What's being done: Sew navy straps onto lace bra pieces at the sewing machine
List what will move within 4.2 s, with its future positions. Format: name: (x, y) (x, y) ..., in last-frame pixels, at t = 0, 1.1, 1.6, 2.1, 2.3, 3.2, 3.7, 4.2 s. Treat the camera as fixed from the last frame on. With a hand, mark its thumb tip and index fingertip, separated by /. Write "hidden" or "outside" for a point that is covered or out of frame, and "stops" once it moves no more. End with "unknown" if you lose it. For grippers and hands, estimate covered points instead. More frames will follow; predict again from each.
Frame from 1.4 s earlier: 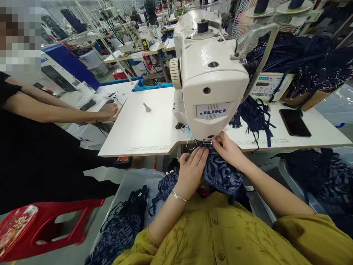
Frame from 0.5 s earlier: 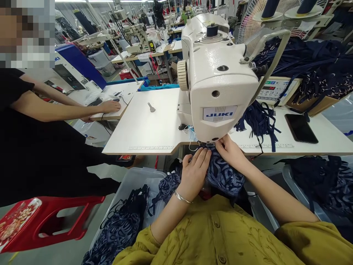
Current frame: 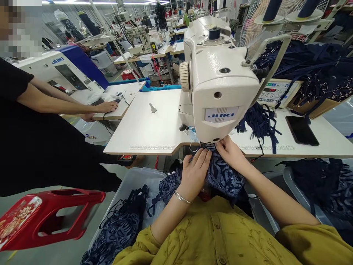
navy lace bra piece: (225, 177) (222, 175) (220, 182) (225, 181) (225, 182) (223, 168) stops
navy strap: hidden hidden (268, 111) (243, 150) (237, 148) (230, 142) stops
left hand: (203, 164)/(211, 152) (207, 167)/(210, 155) (209, 178)/(215, 158) (222, 169)/(213, 160) (218, 166)/(216, 158) (214, 167)/(220, 161) stops
right hand: (218, 142)/(218, 141) (260, 120)/(270, 123) (276, 102)/(270, 109) (234, 155)/(229, 151) (228, 152)/(228, 149) (217, 146)/(219, 147) stops

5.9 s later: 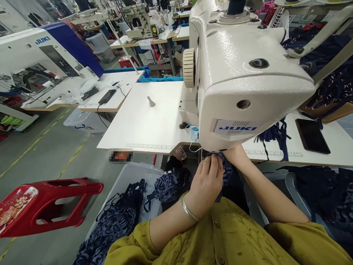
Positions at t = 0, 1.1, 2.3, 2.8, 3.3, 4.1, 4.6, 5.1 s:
navy lace bra piece: (228, 175) (227, 176) (229, 175) (216, 176) (214, 178) (227, 196) (211, 185) (214, 187)
navy strap: hidden hidden hidden hidden hidden (245, 165) (244, 185) (254, 170)
left hand: (223, 171)/(221, 158) (223, 171)/(217, 157) (225, 169)/(220, 155) (176, 156)/(175, 153) (118, 152)/(121, 152) (219, 208)/(201, 203) (164, 177)/(162, 179) (191, 171)/(194, 169)
right hand: (216, 141)/(211, 133) (215, 141)/(213, 133) (217, 141)/(214, 138) (216, 141)/(214, 134) (214, 141)/(213, 132) (251, 151)/(247, 156) unknown

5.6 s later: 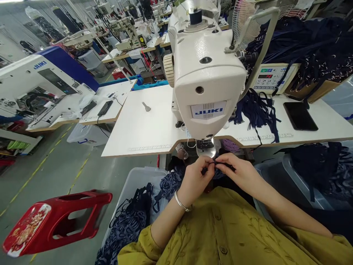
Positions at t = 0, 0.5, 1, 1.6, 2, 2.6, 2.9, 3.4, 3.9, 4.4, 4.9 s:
navy lace bra piece: (220, 174) (219, 176) (221, 173) (222, 170) (222, 168) (221, 179) (221, 179) (219, 178) (211, 165) (217, 163) (218, 162)
navy strap: (220, 163) (218, 171) (217, 163) (219, 163) (222, 154) (233, 172) (235, 171) (221, 155) (211, 146) stops
left hand: (212, 166)/(213, 164) (212, 169)/(217, 166) (212, 172)/(219, 168) (217, 176)/(217, 177) (213, 170)/(208, 169) (216, 172)/(217, 173) (217, 172)/(217, 173) (216, 169)/(211, 170) (200, 159)/(204, 154) (207, 163)/(214, 155) (208, 160)/(214, 151)
right hand: (219, 165)/(215, 162) (219, 166)/(214, 165) (219, 167)/(217, 172) (221, 157)/(215, 157) (228, 157)/(222, 156) (221, 169)/(223, 169) (223, 170)/(224, 172) (219, 164)/(217, 163) (211, 151)/(212, 151) (212, 143)/(214, 143) (213, 138)/(214, 140)

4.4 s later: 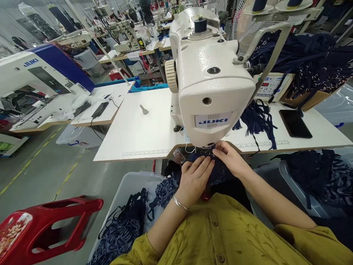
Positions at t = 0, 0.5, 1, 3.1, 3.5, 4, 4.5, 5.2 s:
navy lace bra piece: (217, 171) (218, 170) (219, 168) (205, 191) (222, 177) (225, 183) (219, 179) (217, 176)
left hand: (207, 170)/(214, 162) (208, 168)/(214, 158) (209, 166)/(211, 152) (181, 177)/(182, 178) (200, 186)/(199, 170) (217, 180)/(211, 183) (220, 186)/(215, 182) (206, 169)/(212, 160)
right hand: (212, 150)/(214, 149) (212, 145)/(214, 147) (208, 141)/(207, 143) unknown

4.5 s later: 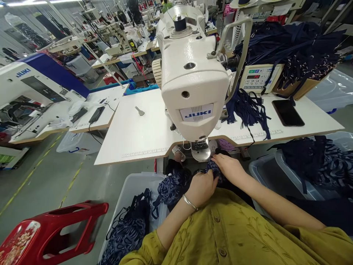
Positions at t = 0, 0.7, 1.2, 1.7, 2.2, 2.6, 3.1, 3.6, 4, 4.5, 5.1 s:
navy lace bra piece: (216, 172) (212, 168) (212, 162) (212, 161) (212, 161) (213, 160) (211, 160) (214, 160) (211, 162) (215, 161) (214, 160)
left hand: (217, 178)/(212, 175) (201, 162)/(206, 154) (200, 160)/(207, 151) (198, 157)/(202, 148) (198, 157)/(201, 147) (199, 157)/(201, 147) (198, 156)/(199, 148) (210, 156)/(202, 148) (200, 163)/(202, 149) (203, 162)/(205, 148) (201, 160)/(205, 147)
right hand: (212, 159)/(212, 162) (208, 153)/(201, 148) (207, 141)/(209, 141) (206, 138)/(207, 137) (206, 139)/(213, 142) (207, 139)/(214, 143) (204, 140)/(210, 144) (204, 139)/(207, 142) (206, 141)/(207, 141) (207, 139)/(208, 137) (206, 138)/(207, 136)

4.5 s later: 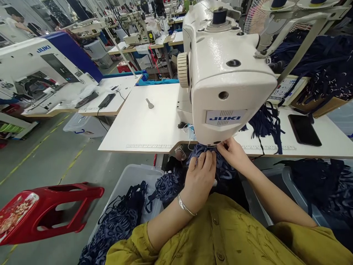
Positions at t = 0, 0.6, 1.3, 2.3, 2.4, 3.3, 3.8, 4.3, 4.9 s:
navy lace bra piece: (223, 168) (223, 167) (217, 167) (252, 204) (236, 190) (221, 181) (212, 180) stops
navy strap: hidden hidden hidden hidden hidden (255, 128) (242, 142) (232, 143) (229, 143)
left hand: (210, 167)/(215, 153) (208, 165)/(215, 152) (203, 164)/(210, 151) (237, 184)/(233, 170) (228, 174)/(224, 169) (217, 166)/(216, 156) (213, 166)/(217, 159) (210, 167)/(216, 161) (209, 166)/(215, 161)
right hand: (217, 144)/(218, 142) (217, 143)/(217, 141) (215, 141)/(216, 143) (240, 185)/(231, 178) (248, 163)/(240, 160) (252, 132)/(252, 133) (228, 143)/(221, 148) (218, 151)/(216, 146) (216, 152)/(214, 146)

